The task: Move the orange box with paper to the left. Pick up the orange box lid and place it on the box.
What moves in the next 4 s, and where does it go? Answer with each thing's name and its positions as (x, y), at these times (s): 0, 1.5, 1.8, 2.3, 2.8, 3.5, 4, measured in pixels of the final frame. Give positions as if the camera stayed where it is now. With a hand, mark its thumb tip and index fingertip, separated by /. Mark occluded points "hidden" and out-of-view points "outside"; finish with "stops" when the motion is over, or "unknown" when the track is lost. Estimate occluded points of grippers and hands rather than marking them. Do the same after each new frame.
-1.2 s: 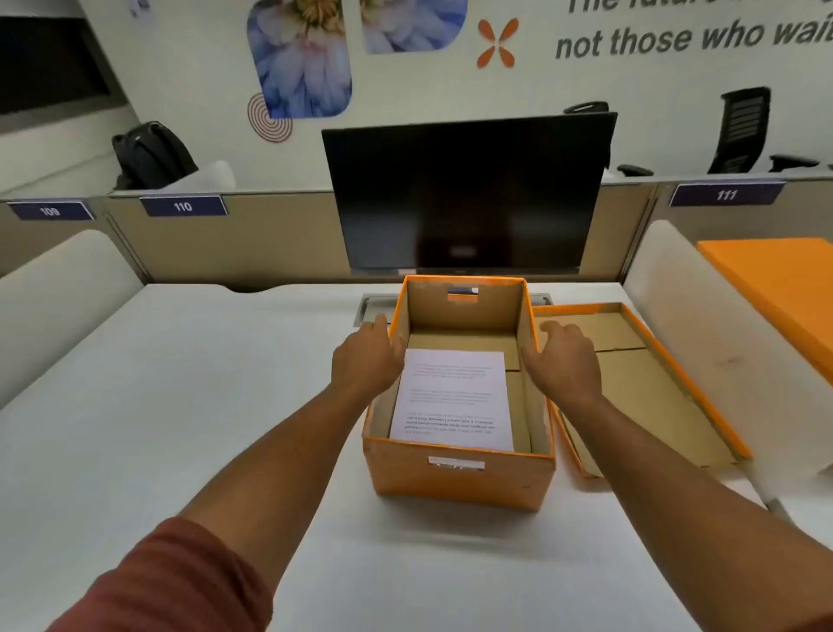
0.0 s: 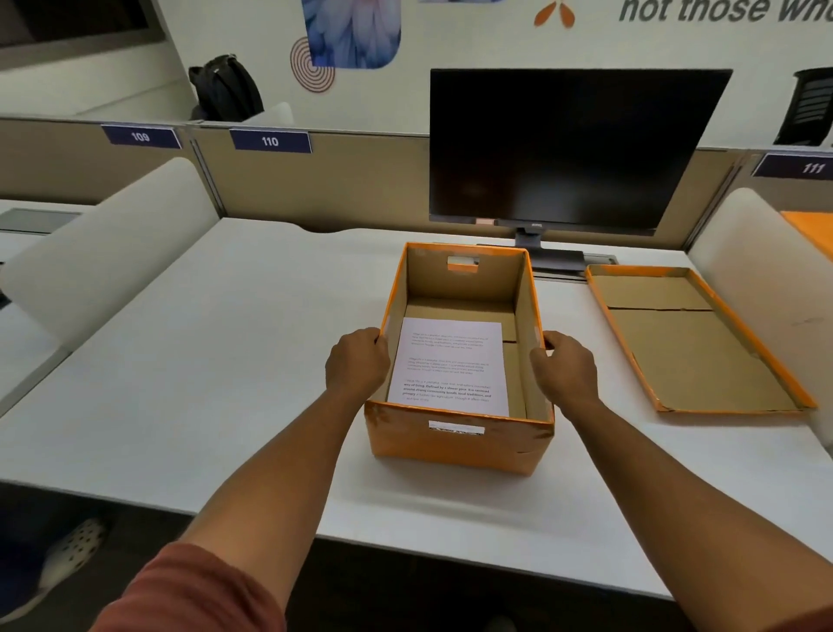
orange cardboard box with paper: (461, 362) (472, 348) stops
orange box lid: (687, 339) (673, 342) (681, 347) (659, 279) (660, 250) (539, 219) (477, 296)
left hand: (381, 333)/(380, 355) (630, 352)/(631, 360) (621, 355)/(625, 351) (616, 324)/(603, 313) (593, 316)/(579, 308) (437, 294)/(452, 321) (369, 328)/(378, 367)
right hand: (537, 345)/(535, 345) (646, 399)/(660, 401) (670, 394)/(676, 405) (745, 324)/(737, 335) outside/(821, 241) (703, 307)/(683, 293) (564, 376)/(563, 386)

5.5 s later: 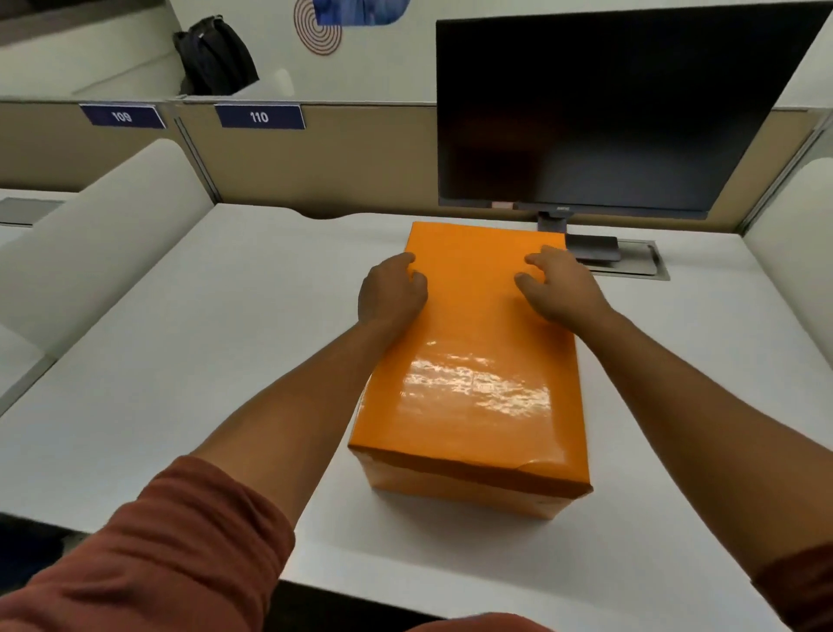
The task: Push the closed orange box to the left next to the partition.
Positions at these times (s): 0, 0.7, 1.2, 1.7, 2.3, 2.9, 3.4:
orange cardboard box with paper: (466, 487) (466, 487) (478, 454) (435, 462) (344, 357) (151, 311) (72, 291)
orange box lid: (479, 345) (479, 341) (495, 325) (477, 323) (377, 257) (219, 239) (162, 227)
left hand: (418, 268)/(408, 252) (415, 251)/(410, 241) (425, 299)/(421, 315) (387, 322)/(392, 330) (294, 262)/(306, 264) (143, 248)/(165, 255) (98, 233)/(107, 231)
right hand: (518, 274)/(528, 255) (506, 263)/(519, 252) (578, 299)/(581, 309) (554, 327)/(560, 332) (443, 253)/(466, 247) (270, 234)/(298, 229) (206, 236)/(233, 230)

